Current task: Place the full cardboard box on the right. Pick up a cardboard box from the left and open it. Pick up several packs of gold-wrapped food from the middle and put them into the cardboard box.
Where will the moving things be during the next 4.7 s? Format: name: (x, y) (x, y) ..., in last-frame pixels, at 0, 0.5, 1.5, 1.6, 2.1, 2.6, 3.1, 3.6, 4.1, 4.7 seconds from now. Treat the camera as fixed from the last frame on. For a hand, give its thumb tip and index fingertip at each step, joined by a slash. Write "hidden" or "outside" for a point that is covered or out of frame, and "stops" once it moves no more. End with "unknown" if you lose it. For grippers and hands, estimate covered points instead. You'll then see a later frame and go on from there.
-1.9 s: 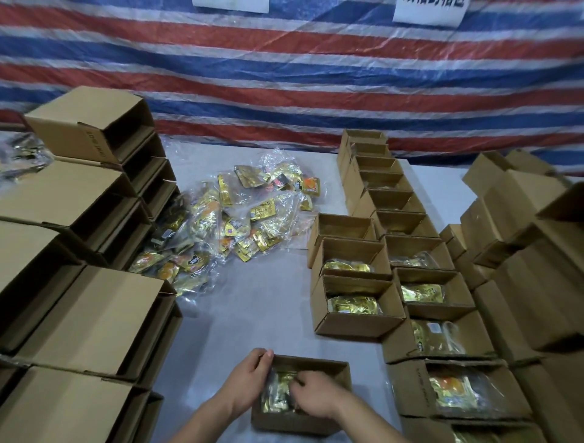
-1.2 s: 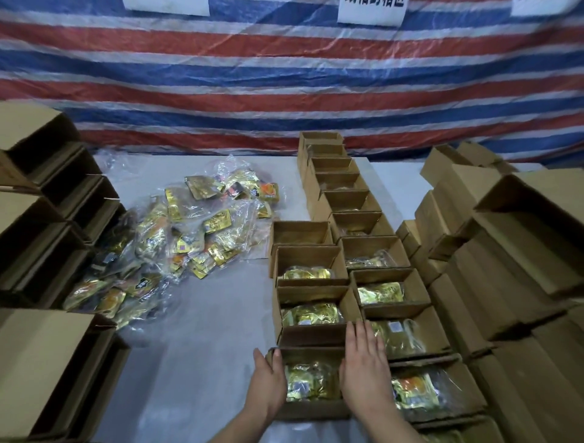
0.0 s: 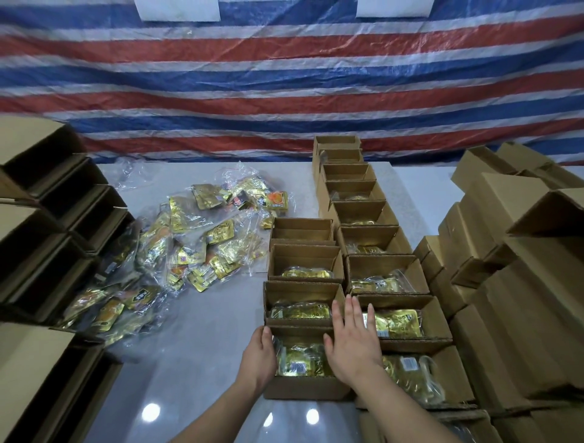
open cardboard box: (306, 364) (313, 352) (320, 355) stops
open cardboard box: (27, 155) (27, 155) (27, 155) (18, 155) (29, 159) (177, 203) (212, 366) (216, 396) (211, 397) (216, 370)
clear bag of gold food packs: (301, 359) (307, 352) hidden hidden hidden hidden (314, 359) stops
left hand: (266, 326)/(276, 328) (274, 319)/(276, 320) (43, 178)/(34, 169) (12, 158)/outside outside (74, 160)/(88, 161) (162, 335)/(166, 338) (170, 367)/(173, 369) (170, 336)/(175, 339) (189, 213)/(169, 212)
right hand: (323, 327)/(338, 293) (326, 319)/(341, 286) (187, 241)/(194, 228) (155, 224)/(165, 211) (106, 167)/(117, 155) (159, 158)/(159, 143) (224, 330)/(222, 335) (231, 363)/(229, 363) (234, 361)/(232, 359) (248, 302)/(239, 292)

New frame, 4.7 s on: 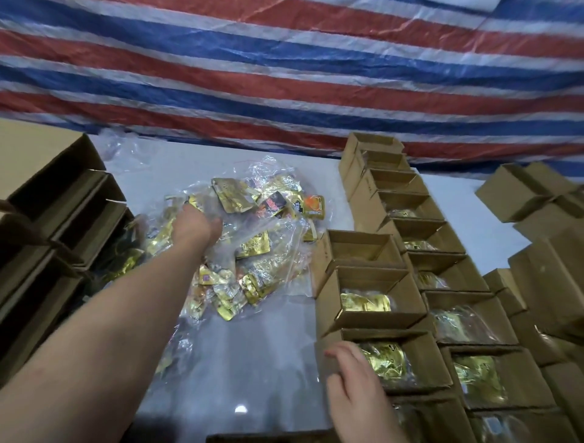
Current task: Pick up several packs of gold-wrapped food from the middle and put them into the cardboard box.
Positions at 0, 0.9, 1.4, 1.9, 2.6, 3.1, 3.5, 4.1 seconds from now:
open cardboard box: (269, 438) (269, 438) (269, 438) (269, 438) outside outside outside outside
clear bag of gold food packs: (228, 196) (211, 198) (341, 337) outside outside outside outside outside
left hand: (218, 219)/(189, 214) (202, 186)/(207, 192) (340, 333)/(382, 370) outside outside/(211, 430) outside outside outside
right hand: (335, 367)/(318, 350) (326, 351)/(314, 348) (356, 286)/(290, 331) outside outside/(352, 416) outside outside outside

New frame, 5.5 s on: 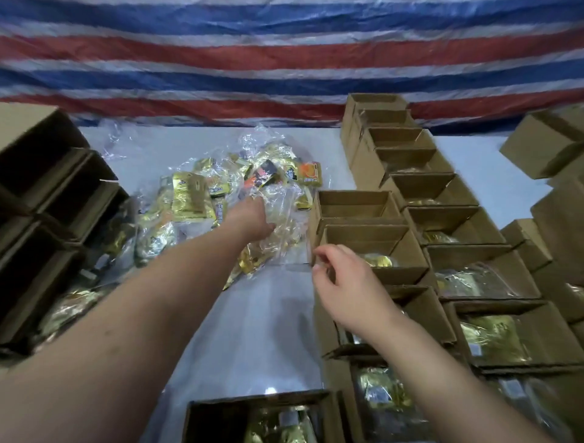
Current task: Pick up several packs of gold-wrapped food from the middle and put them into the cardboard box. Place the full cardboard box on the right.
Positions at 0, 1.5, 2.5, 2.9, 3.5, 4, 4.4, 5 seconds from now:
open cardboard box: (265, 420) (265, 420) outside outside outside outside outside outside
clear bag of gold food packs: (269, 219) (325, 289) outside outside outside outside outside outside
right hand: (314, 263)/(311, 248) (300, 357)/(328, 264) outside/(265, 420) outside/(269, 438) outside outside/(296, 393) outside/(308, 440) outside

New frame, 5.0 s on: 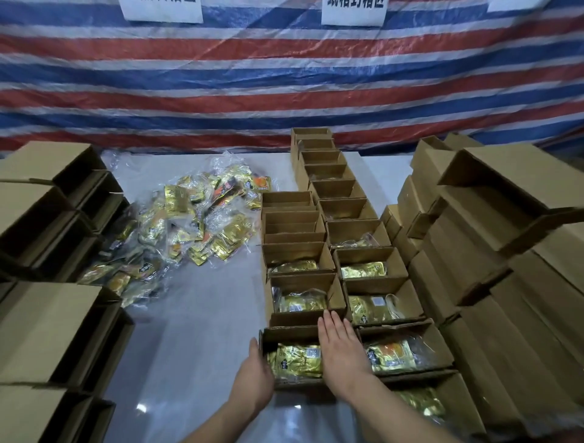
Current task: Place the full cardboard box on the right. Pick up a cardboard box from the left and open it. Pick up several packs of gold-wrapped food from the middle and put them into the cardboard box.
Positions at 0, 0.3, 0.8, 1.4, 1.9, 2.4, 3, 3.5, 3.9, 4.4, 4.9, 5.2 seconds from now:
open cardboard box: (301, 356) (305, 345) (307, 343) hidden hidden hidden (316, 327) stops
open cardboard box: (23, 215) (23, 215) (23, 215) (23, 215) outside (39, 198) (183, 257) (207, 326) (208, 321) (207, 318) (205, 315) (203, 313)
clear bag of gold food packs: (297, 361) (297, 350) (301, 353) hidden hidden hidden hidden (332, 345) stops
clear bag of gold food packs: (231, 234) (231, 234) (231, 234) (231, 234) (231, 234) (231, 234) (231, 234) (231, 234) (231, 234) (234, 225) (227, 227) (198, 209)
left hand: (264, 351)/(258, 337) (268, 345)/(266, 334) (261, 314)/(251, 310) (172, 209)/(172, 209) (38, 218)/outside (3, 173)/(12, 171) (177, 229)/(182, 230) (185, 302)/(182, 305) (201, 288)/(195, 288) (248, 243)/(237, 228) (226, 237)/(225, 231) (199, 220)/(197, 213)
right hand: (329, 349)/(322, 310) (325, 334)/(324, 299) (316, 321)/(319, 286) (247, 240)/(246, 240) (197, 243)/(197, 242) (160, 220)/(160, 221) (208, 230)/(208, 214) (229, 294)/(232, 299) (231, 300)/(235, 299) (244, 245)/(239, 241) (243, 248)/(237, 246) (233, 243)/(226, 245)

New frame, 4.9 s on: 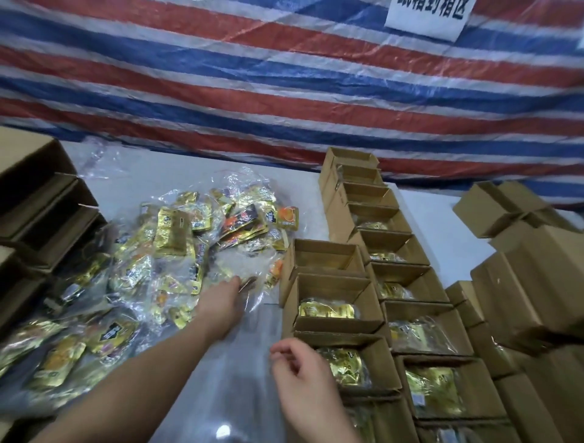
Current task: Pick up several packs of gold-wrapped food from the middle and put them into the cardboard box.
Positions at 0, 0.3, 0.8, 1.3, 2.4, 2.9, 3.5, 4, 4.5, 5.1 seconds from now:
clear bag of gold food packs: (239, 281) (206, 270) (237, 328) (171, 337) outside outside outside outside outside hidden
clear bag of gold food packs: (182, 313) (182, 313) (182, 313) (182, 313) (182, 313) (182, 313) (182, 313) (197, 342) (214, 336) outside
left hand: (236, 298)/(235, 287) (205, 292)/(202, 275) (264, 349)/(257, 327) (147, 334)/(161, 323) outside outside outside (223, 344)/(177, 341) (236, 354)/(203, 327) outside/(382, 380)
right hand: (273, 357)/(265, 359) (257, 348)/(247, 354) (269, 317)/(218, 325) (245, 301)/(234, 309) outside outside outside (288, 403)/(272, 409) (318, 381)/(303, 387) (385, 401)/(268, 395)

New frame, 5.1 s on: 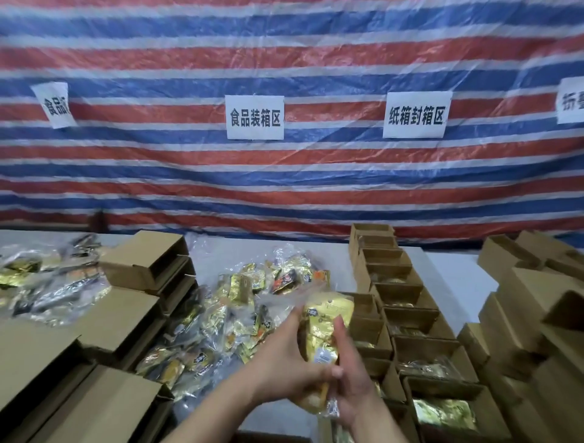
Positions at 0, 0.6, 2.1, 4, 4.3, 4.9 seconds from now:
open cardboard box: (272, 438) (272, 438) outside outside outside outside
clear bag of gold food packs: (321, 345) (327, 407) outside outside outside outside
left hand: (343, 371)/(323, 310) (338, 353)/(333, 306) outside/(225, 422) outside outside outside
right hand: (322, 315)/(286, 331) (330, 354)/(292, 363) outside outside outside outside

